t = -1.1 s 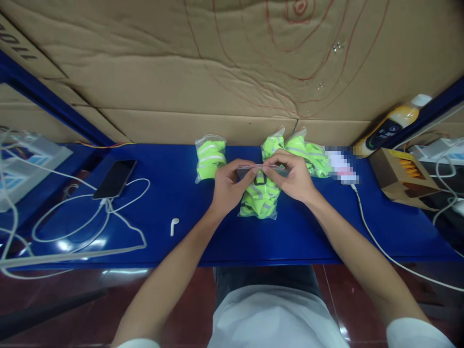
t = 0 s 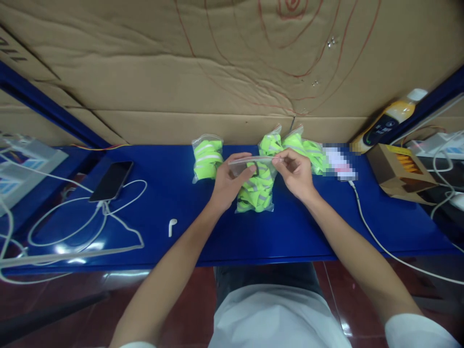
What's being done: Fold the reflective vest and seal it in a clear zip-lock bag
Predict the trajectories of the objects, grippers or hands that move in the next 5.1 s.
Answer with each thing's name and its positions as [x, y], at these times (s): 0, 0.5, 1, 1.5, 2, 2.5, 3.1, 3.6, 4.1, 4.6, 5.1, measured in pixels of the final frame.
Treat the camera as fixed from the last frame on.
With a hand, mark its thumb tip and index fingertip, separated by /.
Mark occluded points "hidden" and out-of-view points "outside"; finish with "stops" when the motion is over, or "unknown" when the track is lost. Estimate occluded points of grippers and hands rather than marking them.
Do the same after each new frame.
bagged neon reflective vest with black buckle: [255, 188] [261, 176] [246, 160] [245, 144] stops
bagged neon vest with silver stripes: [207, 158] [207, 158] [207, 158] [210, 156] [207, 146] [273, 168] [270, 172] [265, 174] stops
left hand: [256, 166]/[251, 158] [267, 187]/[260, 161] [254, 163]/[228, 146] [236, 144]/[221, 136] [220, 149]/[197, 139] unknown
right hand: [272, 158]/[274, 162] [283, 150]/[285, 154] [288, 161]/[288, 152] [283, 165]/[283, 154] [281, 167]/[281, 156] [278, 170]/[283, 156] [275, 175]/[278, 175] [273, 175]/[273, 166] [283, 155]/[286, 157] stops

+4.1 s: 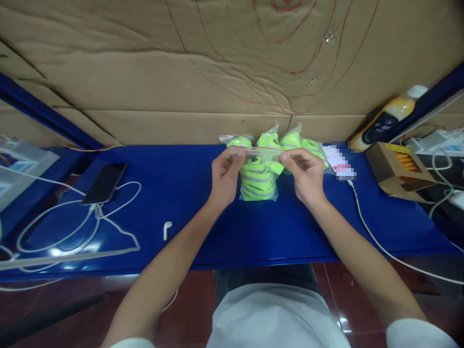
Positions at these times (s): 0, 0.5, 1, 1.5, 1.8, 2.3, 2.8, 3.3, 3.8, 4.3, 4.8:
bagged neon vest with silver stripes: [258, 176] [257, 176] [258, 176] [258, 178] [260, 180] [260, 183] [256, 188] [255, 189] [251, 195] [256, 185] [255, 182]
left hand: [244, 151]/[250, 156] [240, 149]/[245, 152] [242, 150]/[242, 155] [246, 154]/[246, 156] [254, 158]/[254, 156] [256, 160]/[257, 159] [258, 162]/[258, 162] [261, 163]/[256, 162] [253, 168]/[246, 166] [257, 160]/[250, 158] [249, 154]/[248, 157]
right hand: [280, 156]/[283, 158] [280, 158]/[283, 156] [282, 156]/[286, 156] [278, 159]/[280, 159] [277, 160]/[277, 162] [273, 161]/[274, 164] [258, 164]/[263, 164] [262, 163]/[262, 165] [253, 166]/[250, 168] [264, 160]/[269, 161] [276, 161]/[281, 160]

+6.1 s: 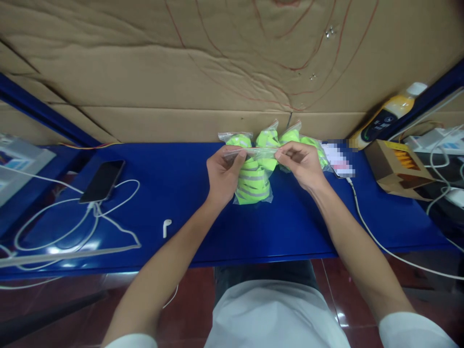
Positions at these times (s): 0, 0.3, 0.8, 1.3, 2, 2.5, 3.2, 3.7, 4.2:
bagged neon vest with silver stripes: [253, 178] [253, 178] [256, 176] [256, 178] [255, 182] [255, 184] [250, 184] [247, 180] [214, 165]
bagged neon reflective vest: [290, 136] [290, 136] [290, 136] [290, 136] [290, 136] [290, 136] [290, 136] [290, 136] [292, 146]
left hand: [247, 151]/[246, 153] [247, 152]/[246, 153] [245, 150]/[246, 155] [250, 153]/[250, 154] [257, 158]/[254, 158] [263, 162]/[259, 160] [254, 157]/[250, 156] [242, 152]/[240, 152] [191, 135]/[188, 130]
right hand: [273, 159]/[278, 157] [272, 159]/[276, 156] [272, 155]/[276, 155] [269, 157]/[271, 157] [262, 162]/[264, 160] [261, 163]/[264, 164] [263, 157]/[265, 159] [267, 157]/[268, 156] [284, 150]/[300, 128]

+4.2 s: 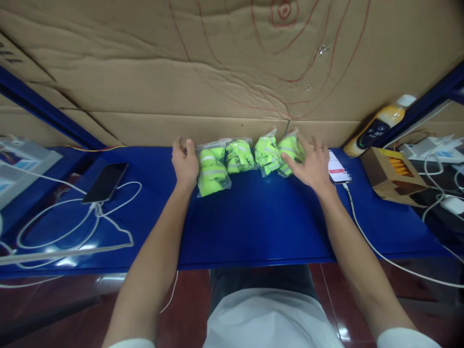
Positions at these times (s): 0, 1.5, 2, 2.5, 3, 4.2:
bagged neon reflective vest with black buckle: [240, 156] [240, 156] [229, 151] [215, 152] stops
bagged neon vest with silver stripes: [213, 169] [199, 166] [193, 165] [187, 160] stops
bagged neon reflective vest: [268, 154] [251, 153] [249, 155] [244, 153] [231, 151] [225, 152]
bagged neon reflective vest: [289, 152] [272, 152] [271, 155] [265, 153] [253, 152] [250, 151]
bagged neon reflective vest: [311, 158] [300, 156] [302, 153] [294, 153] [282, 152] [276, 154]
left hand: [192, 140]/[190, 135] [269, 173]/[269, 157] [241, 166]/[237, 151] [253, 175]/[252, 150] [244, 174]/[248, 154] [261, 173]/[264, 157]
right hand: [281, 155]/[297, 134] [285, 158]/[283, 149] [273, 163]/[278, 162] [272, 171]/[280, 145] [277, 163]/[281, 139] [272, 166]/[275, 151]

